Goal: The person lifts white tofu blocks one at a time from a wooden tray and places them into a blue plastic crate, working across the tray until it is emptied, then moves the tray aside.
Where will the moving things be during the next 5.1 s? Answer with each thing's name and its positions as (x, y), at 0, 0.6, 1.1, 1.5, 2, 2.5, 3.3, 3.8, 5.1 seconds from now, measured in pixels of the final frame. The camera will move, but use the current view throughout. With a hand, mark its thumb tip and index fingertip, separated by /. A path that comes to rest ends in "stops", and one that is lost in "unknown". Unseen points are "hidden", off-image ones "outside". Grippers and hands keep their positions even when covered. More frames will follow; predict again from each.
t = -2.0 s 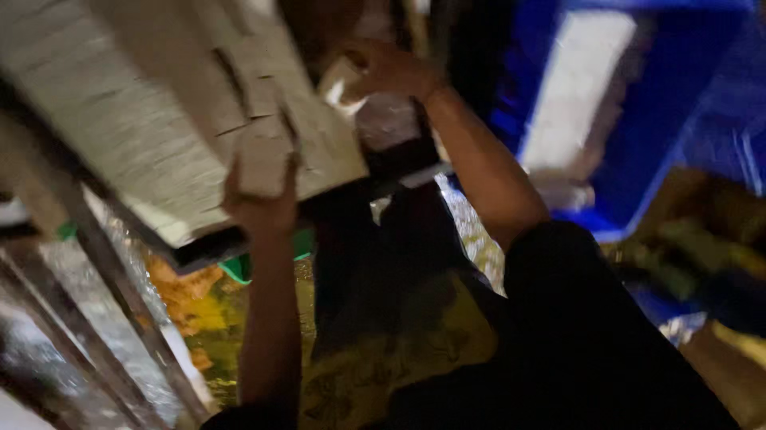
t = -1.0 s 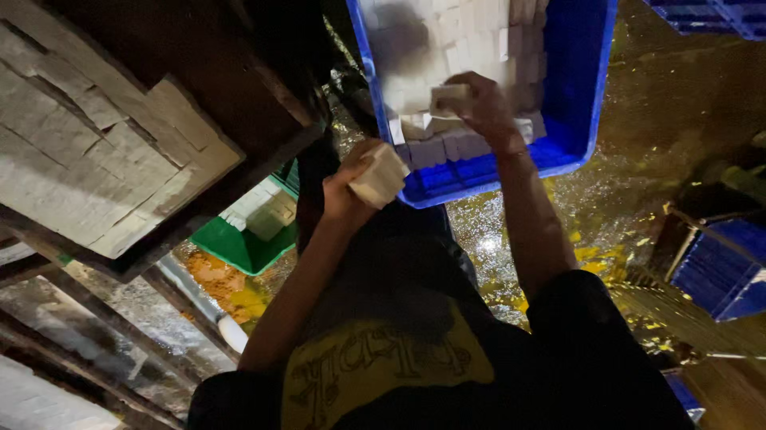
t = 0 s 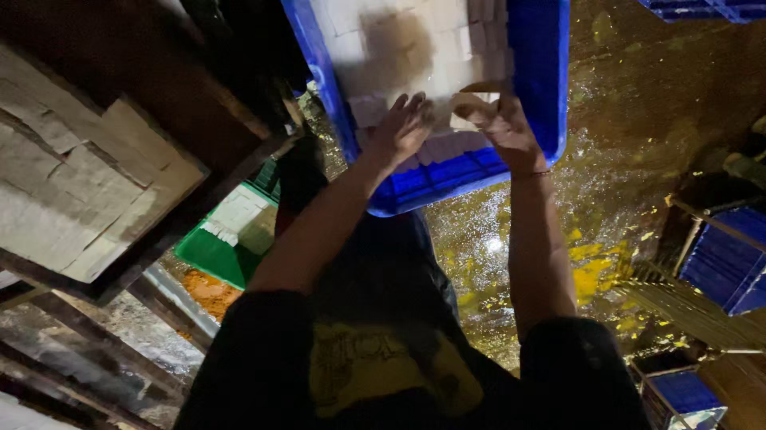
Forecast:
stack of white tofu blocks: (473, 110) (434, 112) (417, 124) hidden hidden hidden hidden hidden hidden
stack of white tofu blocks: hidden hidden hidden hidden (158, 97) (188, 134) (217, 168) (338, 136) hidden
stack of white tofu blocks: hidden hidden hidden (179, 170) (179, 170) (179, 170) (477, 100) (435, 114) hidden
left hand: (442, 108)/(440, 97) (413, 141)/(414, 131) (397, 185)/(415, 160) (264, 230)/(230, 212) (294, 319)/(277, 317) (215, 247)/(192, 240) (228, 177)/(208, 147) (335, 148)/(317, 121) (152, 210)/(117, 218)
right hand: (456, 113)/(476, 81) (414, 103)/(426, 83) (421, 118)/(419, 91) (229, 103)/(219, 75) (152, 108)/(126, 80) (179, 151)/(156, 118) (456, 105)/(463, 83) (473, 121)/(452, 79) unknown

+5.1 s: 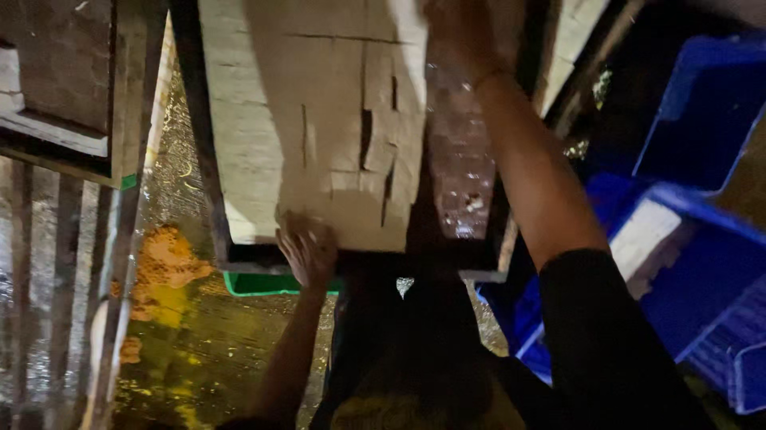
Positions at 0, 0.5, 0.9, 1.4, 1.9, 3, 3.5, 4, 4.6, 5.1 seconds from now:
stack of white tofu blocks: hidden outside (423, 42) (419, 88) (384, 133) (563, 253) (590, 330) (582, 329) hidden hidden
left hand: (326, 226)/(296, 211) (333, 234)/(306, 224) (332, 236)/(305, 225) (347, 194)/(321, 182) (351, 113)/(372, 90) (536, 218)/(569, 223) (557, 303)/(541, 267) (411, 293)/(400, 264) (306, 343)/(300, 337) (287, 308)/(285, 301)

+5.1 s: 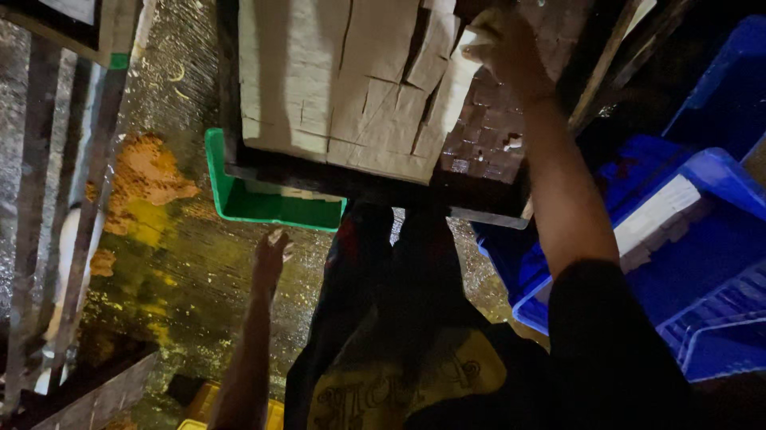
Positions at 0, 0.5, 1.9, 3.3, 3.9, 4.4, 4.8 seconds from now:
stack of white tofu blocks: (475, 42) (452, 83) (438, 127) (357, 158) (445, 189) (536, 263) (563, 275)
stack of white tofu blocks: (418, 168) (418, 168) (418, 168) (413, 170) (594, 270) (535, 246) hidden
left hand: (287, 231)/(283, 224) (299, 241)/(295, 234) (345, 192)/(342, 175) (328, 154)/(344, 131) (436, 178)/(461, 165) (546, 254)/(569, 241) (608, 255)/(610, 263)
right hand: (453, 59)/(460, 31) (438, 94)/(450, 50) (426, 154)/(438, 103) (403, 176)/(406, 139) (577, 261)/(586, 243) (540, 246)/(546, 231) (562, 282)/(583, 264)

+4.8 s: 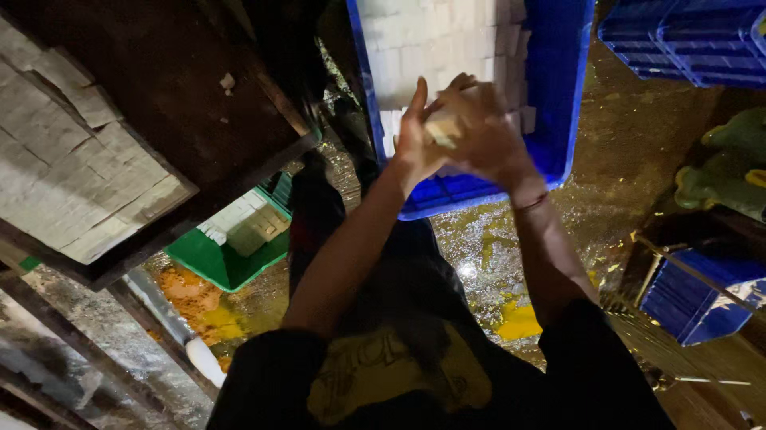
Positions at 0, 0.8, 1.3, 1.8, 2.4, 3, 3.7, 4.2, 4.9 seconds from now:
stack of white tofu blocks: (443, 128) (460, 108) hidden hidden hidden hidden hidden hidden hidden
stack of white tofu blocks: hidden hidden hidden outside outside (46, 13) (77, 138) (104, 151) (112, 179)
stack of white tofu blocks: hidden hidden (54, 83) (54, 83) (54, 83) (54, 83) (95, 79) (47, 88) (143, 123)
left hand: (421, 78)/(469, 73) (185, 197)/(184, 175) (143, 199)/(81, 204) (159, 200)/(116, 209) (160, 202)/(121, 207) (20, 77)/(23, 63) (46, 150)/(54, 124) (78, 164)/(83, 137) (80, 194)/(96, 172)
right hand: (441, 137)/(445, 100) (451, 59)/(460, 37) outside outside outside (65, 47)/outside (84, 62)/(58, 37) (75, 112)/(20, 70) (160, 146)/(130, 111)

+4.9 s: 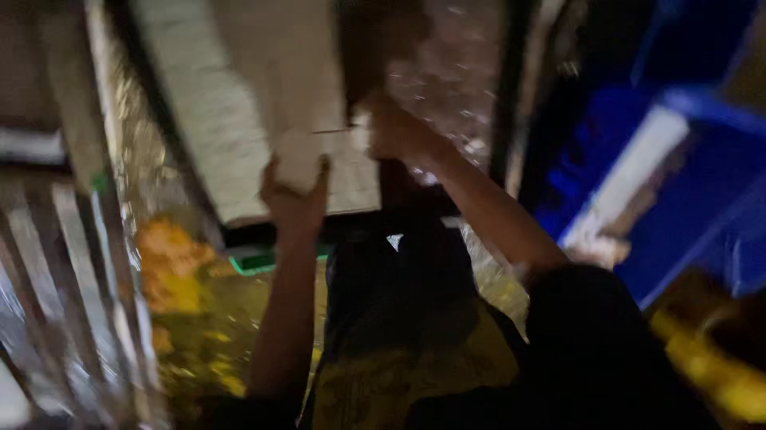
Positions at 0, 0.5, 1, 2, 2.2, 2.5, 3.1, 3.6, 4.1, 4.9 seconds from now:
stack of white tofu blocks: (299, 159) (394, 178) (548, 244) (604, 240) hidden hidden hidden hidden hidden hidden
stack of white tofu blocks: (363, 129) (619, 229) (585, 231) hidden hidden hidden hidden hidden hidden hidden
stack of white tofu blocks: hidden hidden hidden hidden hidden (364, 128) (376, 132) (377, 166) (328, 202) (495, 211)
left hand: (269, 162)/(281, 144) (376, 173)/(395, 161) (542, 229)/(560, 211) (514, 217)/(521, 206) (437, 220)/(446, 200) (328, 260)/(318, 239) (303, 279)/(303, 273) (342, 209)/(339, 191) (300, 200)/(312, 181) (473, 178)/(496, 162)
right hand: (365, 154)/(351, 111) (606, 224)/(603, 207) (590, 228)/(592, 213) (582, 230)/(584, 211) (584, 178)/(593, 157) (364, 141)/(363, 112) (371, 163)/(371, 134) (367, 192)/(368, 154) (372, 194)/(369, 165) (491, 234)/(507, 188)

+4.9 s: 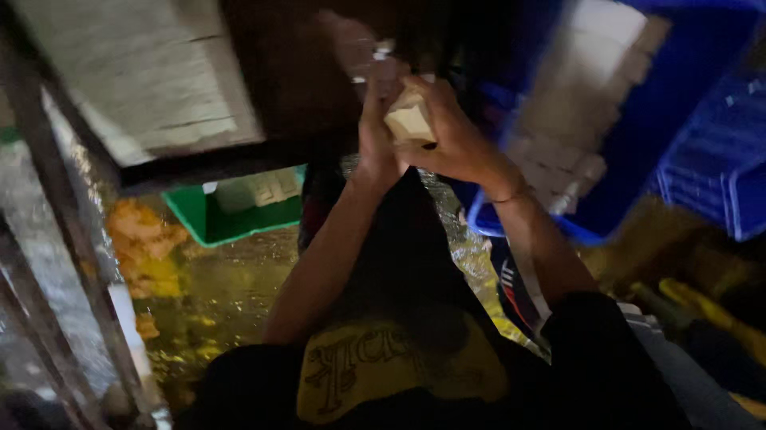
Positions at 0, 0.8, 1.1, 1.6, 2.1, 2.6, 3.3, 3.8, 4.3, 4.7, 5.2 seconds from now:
stack of white tofu blocks: (409, 119) (492, 139) hidden hidden hidden hidden hidden hidden hidden hidden hidden
stack of white tofu blocks: hidden hidden hidden hidden outside outside outside (176, 49) (170, 61) (163, 68) (152, 75)
stack of white tofu blocks: hidden hidden hidden hidden hidden hidden hidden outside (227, 3) (233, 49) (246, 47)
left hand: (379, 81)/(413, 69) (337, 125)/(321, 99) (266, 126)/(255, 105) (209, 152)/(169, 146) (215, 152)/(185, 146) (219, 161)/(184, 150) outside (136, 54)/(147, 22) (133, 68)/(139, 33) (123, 76)/(137, 42) (110, 79)/(136, 59)
right hand: (404, 144)/(410, 82) (481, 121)/(487, 97) (525, 81)/(554, 59) unknown

